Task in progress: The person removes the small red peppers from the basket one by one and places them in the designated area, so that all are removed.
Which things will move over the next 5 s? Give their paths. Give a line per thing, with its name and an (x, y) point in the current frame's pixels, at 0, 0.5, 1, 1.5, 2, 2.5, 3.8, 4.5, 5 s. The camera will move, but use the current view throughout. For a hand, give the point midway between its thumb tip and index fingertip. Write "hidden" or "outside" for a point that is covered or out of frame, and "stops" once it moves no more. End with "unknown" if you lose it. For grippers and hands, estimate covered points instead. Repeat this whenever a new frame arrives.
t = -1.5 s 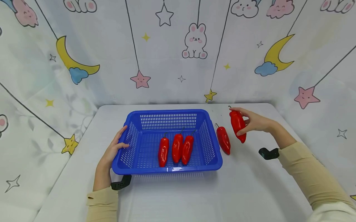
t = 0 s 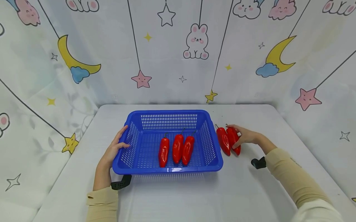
right hand: (232, 137) (229, 138) (228, 138) (233, 134) (236, 121) (231, 116) (204, 116) (189, 116) (179, 119)

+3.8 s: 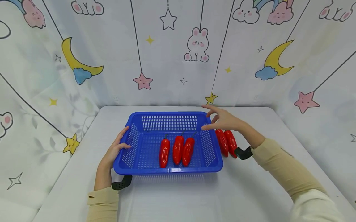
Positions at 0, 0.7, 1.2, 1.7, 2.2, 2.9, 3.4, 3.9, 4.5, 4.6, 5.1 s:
small red pepper: (165, 153) (165, 153) (165, 153) (165, 153) (165, 153) (165, 153) (165, 153) (162, 154) (162, 153) (162, 152) (162, 145)
right hand: (204, 117) (189, 117) (179, 120) (169, 125) (163, 130) (159, 140) (158, 144) (157, 151) (157, 151) (157, 149) (156, 141)

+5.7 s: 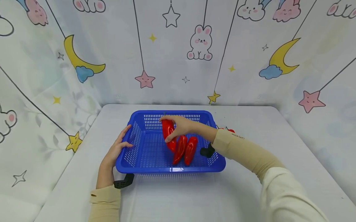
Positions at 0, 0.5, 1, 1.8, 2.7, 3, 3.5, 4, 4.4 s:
small red pepper: (169, 134) (175, 130) (184, 125) (198, 125) (217, 124) (223, 123) (233, 125) (240, 128) (244, 130)
right hand: (164, 130) (170, 126) (179, 121) (193, 120) (213, 119) (220, 119) (230, 121) (237, 124) (241, 125)

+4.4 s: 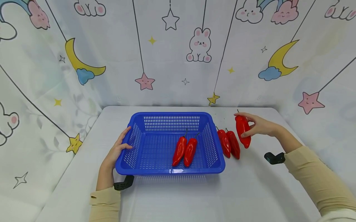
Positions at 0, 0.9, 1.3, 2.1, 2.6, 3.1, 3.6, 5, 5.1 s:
small red pepper: (243, 131) (244, 139) (244, 142) (242, 146) stops
right hand: (240, 126) (241, 135) (240, 138) (238, 142) (242, 137) (244, 129) (242, 120) (203, 113) (200, 114)

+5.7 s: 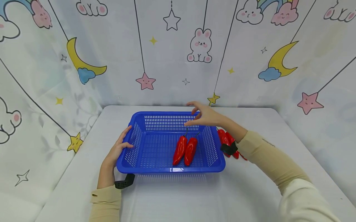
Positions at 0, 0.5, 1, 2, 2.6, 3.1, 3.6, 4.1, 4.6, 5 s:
small red pepper: (180, 150) (180, 150) (180, 150) (180, 150) (180, 152) (181, 151) (181, 142) (183, 135) (188, 130) (195, 127)
right hand: (187, 114) (179, 119) (174, 127) (173, 141) (174, 148) (176, 149) (174, 140) (177, 132) (183, 127) (189, 124)

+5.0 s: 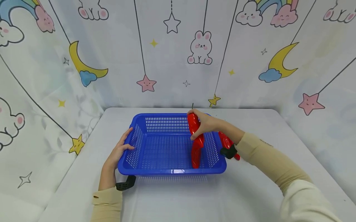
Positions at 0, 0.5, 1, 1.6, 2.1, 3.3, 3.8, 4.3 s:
small red pepper: (195, 129) (204, 125) (213, 124) (220, 123) (227, 123) (243, 123) (248, 125) (252, 126)
right hand: (190, 126) (199, 121) (208, 119) (214, 119) (223, 118) (238, 119) (244, 120) (247, 121)

